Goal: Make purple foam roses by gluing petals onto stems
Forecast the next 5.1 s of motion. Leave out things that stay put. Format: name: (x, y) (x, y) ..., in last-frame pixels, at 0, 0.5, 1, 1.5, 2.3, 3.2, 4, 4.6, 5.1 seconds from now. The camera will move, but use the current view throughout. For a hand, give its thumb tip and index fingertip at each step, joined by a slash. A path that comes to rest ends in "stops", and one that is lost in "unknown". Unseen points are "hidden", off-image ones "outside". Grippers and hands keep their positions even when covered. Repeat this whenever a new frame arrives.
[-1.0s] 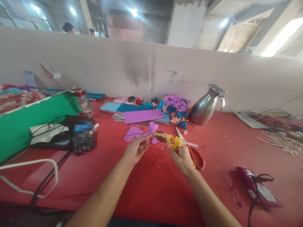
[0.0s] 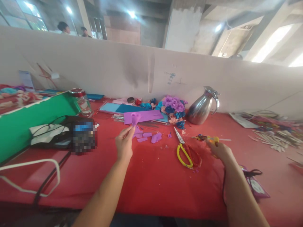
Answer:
purple foam rose on wire stem: (135, 119) (120, 119) (117, 120) (141, 124) (149, 127) (151, 128) (151, 128) (150, 127) (147, 128)
yellow hot glue gun: (211, 141) (212, 147) stops
purple foam petal: (138, 131) (138, 131) (131, 135) (153, 131) (160, 129) (160, 129) hidden hidden hidden
left hand: (134, 128)/(133, 126) (122, 127)/(121, 125) (120, 128)/(119, 126) (144, 133)/(143, 132) (150, 136)/(149, 134) (149, 135)/(147, 133) (148, 135)/(147, 134) (149, 135)/(149, 134) (149, 136)/(149, 136)
right hand: (207, 141)/(210, 149) (142, 134)/(139, 134) (134, 135)/(133, 136) (154, 131)/(154, 132) (158, 129)/(158, 132) (158, 129)/(156, 133) (154, 135)/(154, 131) (153, 133)/(152, 128) (150, 134)/(149, 130)

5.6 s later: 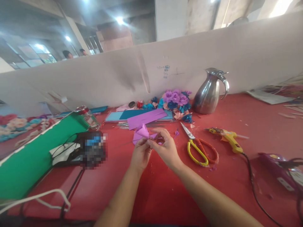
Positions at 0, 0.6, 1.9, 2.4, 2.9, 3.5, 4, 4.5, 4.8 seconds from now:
purple foam rose on wire stem: (143, 132) (146, 132) (149, 136) (143, 132) (147, 134) (145, 139) (146, 134) (143, 130) (147, 131)
left hand: (152, 141)/(150, 141) (153, 141)/(152, 140) (149, 140)/(148, 134) (146, 137)/(145, 137) (149, 140)/(148, 136) (155, 144)/(153, 139) (152, 141)/(151, 138) (149, 138)/(149, 137) (153, 140)/(152, 138)
right hand: (150, 141)/(151, 132) (152, 137)/(153, 138) (149, 141)/(149, 137) (150, 141)/(149, 139) (151, 140)/(150, 142) (152, 142)/(151, 144) (152, 140)/(150, 140) (156, 140)/(152, 138) (154, 137)/(153, 136)

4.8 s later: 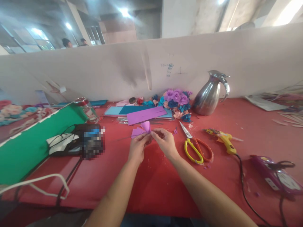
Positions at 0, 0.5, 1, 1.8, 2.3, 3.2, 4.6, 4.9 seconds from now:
purple foam rose on wire stem: (146, 127) (149, 127) (148, 126) (149, 125) (150, 126) (154, 129) (152, 126) (151, 124)
yellow hot glue gun: (224, 139) (224, 139) (224, 139) (223, 137) (208, 137) (171, 139) hidden (223, 138)
right hand: (153, 133)/(152, 132) (154, 133)/(153, 134) (161, 127)/(158, 136) (219, 138)/(224, 140) unknown

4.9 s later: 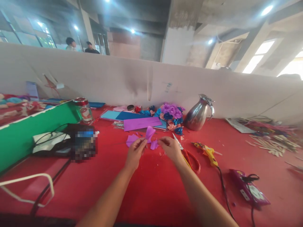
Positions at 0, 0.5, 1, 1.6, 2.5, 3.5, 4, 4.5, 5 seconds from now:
purple foam rose on wire stem: (150, 132) (153, 134) (155, 134) (148, 133) (154, 143) (148, 137) (149, 136) (154, 139) (153, 142)
left hand: (147, 140)/(147, 144) (150, 141)/(151, 145) (152, 143)/(153, 143) (148, 142)/(148, 140) (153, 148)/(153, 146) (151, 145)/(151, 142) (150, 143)/(151, 143) (152, 144)/(152, 143) (152, 146)/(153, 147)
right hand: (162, 141)/(161, 143) (153, 141)/(153, 142) (153, 141)/(153, 143) (154, 142)/(153, 146) (147, 147)/(148, 146) (151, 145)/(150, 145) (154, 147)/(149, 144) (161, 137)/(159, 140) (160, 140)/(158, 143)

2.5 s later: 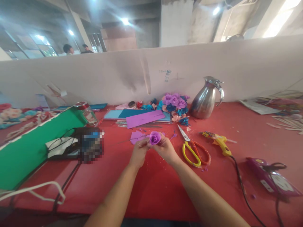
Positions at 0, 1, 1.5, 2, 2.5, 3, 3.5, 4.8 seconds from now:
purple foam rose on wire stem: (155, 138) (149, 133) (150, 132) (154, 134) (154, 137) (153, 139) (153, 139) (154, 141)
left hand: (154, 144)/(155, 142) (152, 140)/(153, 137) (151, 139)/(153, 138) (153, 140)/(154, 138) (154, 141)/(155, 142) (153, 141)/(154, 138) (153, 141)/(154, 138) (156, 146)/(156, 146)
right hand: (148, 144)/(149, 142) (153, 140)/(151, 140) (156, 142)/(150, 139) (160, 132)/(160, 135) (160, 135)/(158, 137) (159, 136)/(158, 138) (159, 140)/(157, 137) (160, 136)/(159, 138)

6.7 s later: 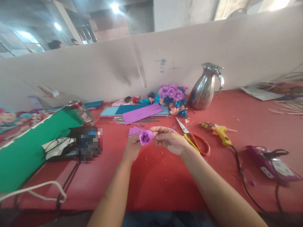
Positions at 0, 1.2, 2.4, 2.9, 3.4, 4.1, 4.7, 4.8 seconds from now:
purple foam rose on wire stem: (146, 137) (149, 132) (153, 139) (153, 140) (152, 139) (146, 132) (150, 132) (151, 132)
left hand: (149, 140)/(150, 138) (150, 138)/(150, 139) (154, 143)/(157, 141) (153, 144)/(155, 142) (154, 144)/(156, 143) (150, 140)/(151, 139) (149, 136)/(151, 131) (150, 136)/(151, 131)
right hand: (155, 138)/(152, 131) (157, 134)/(156, 135) (155, 130)/(156, 136) (155, 132)/(157, 136) (154, 133)/(157, 138) (158, 125)/(158, 131) (154, 129)/(156, 134) (154, 128)/(156, 134)

